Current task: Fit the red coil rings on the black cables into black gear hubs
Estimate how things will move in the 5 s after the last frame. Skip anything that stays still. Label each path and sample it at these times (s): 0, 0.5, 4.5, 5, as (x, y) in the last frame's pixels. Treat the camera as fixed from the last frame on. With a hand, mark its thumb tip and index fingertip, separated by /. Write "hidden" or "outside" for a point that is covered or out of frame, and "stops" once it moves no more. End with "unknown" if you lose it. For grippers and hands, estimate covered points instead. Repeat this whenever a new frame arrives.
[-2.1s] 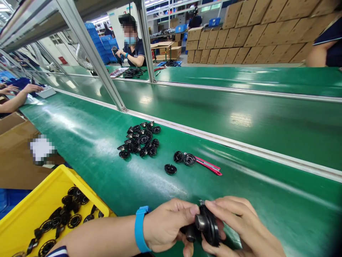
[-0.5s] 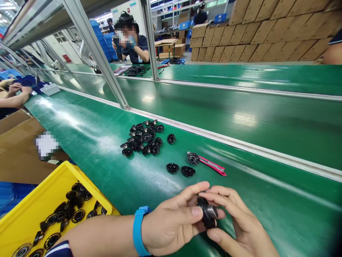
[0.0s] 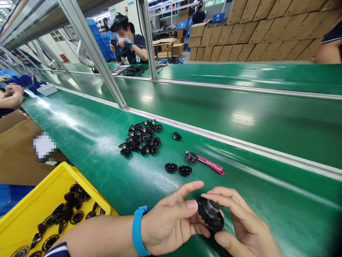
left hand: (198, 204)/(204, 186) (194, 192)/(203, 203) unknown
right hand: (214, 231)/(207, 200) (210, 223)/(212, 203) unknown

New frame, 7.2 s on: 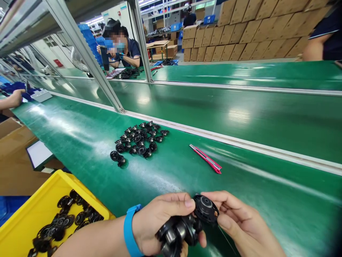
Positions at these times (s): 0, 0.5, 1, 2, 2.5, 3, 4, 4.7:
bunch of black gear hubs: (182, 228) (177, 216) (176, 221) (176, 229) (176, 218) (185, 182) (179, 177) (172, 197)
black gear hub: hidden hidden (196, 211) (200, 199) (196, 160) (196, 160) (224, 205) (232, 191)
left hand: (193, 198)/(193, 210) (185, 186)/(185, 195) (182, 180)/(181, 192) (196, 199)/(188, 202) (193, 190)/(186, 192) (191, 195)/(197, 180) (176, 179)/(180, 175) (183, 175)/(186, 184)

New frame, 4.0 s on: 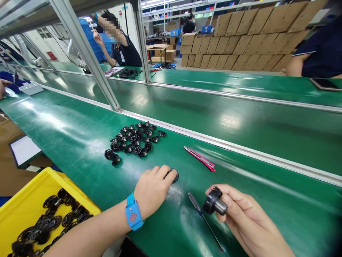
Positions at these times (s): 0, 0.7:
bunch of black gear hubs: (173, 176) (165, 195)
black gear hub: (214, 201) (222, 188)
left hand: (170, 179)/(174, 175) (177, 174)/(180, 183)
right hand: (220, 195)/(208, 197) (234, 185)/(232, 207)

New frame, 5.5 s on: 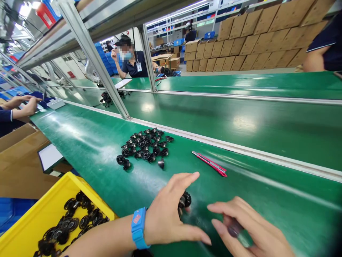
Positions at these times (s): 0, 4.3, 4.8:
black gear hub: hidden (174, 221) (174, 230)
left hand: (211, 247)/(197, 174) (176, 184)/(185, 194) (179, 206)/(191, 196)

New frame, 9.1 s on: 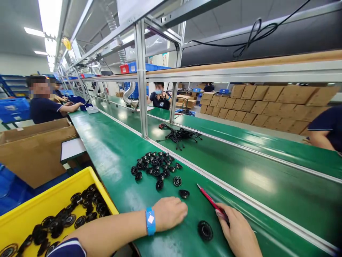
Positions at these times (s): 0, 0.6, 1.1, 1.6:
red utility knife: (213, 203) (193, 224) (126, 152) (121, 155)
black gear hub: (205, 231) (192, 212) (183, 199) hidden
black gear hub: (184, 193) (179, 198) (174, 201) hidden
left hand: (186, 215)/(185, 210) (192, 218)/(199, 211) (131, 156)/(128, 151) (171, 205)/(180, 189)
right hand: (216, 211)/(215, 204) (201, 232)/(205, 223) (182, 205)/(183, 191) (169, 179)/(171, 173)

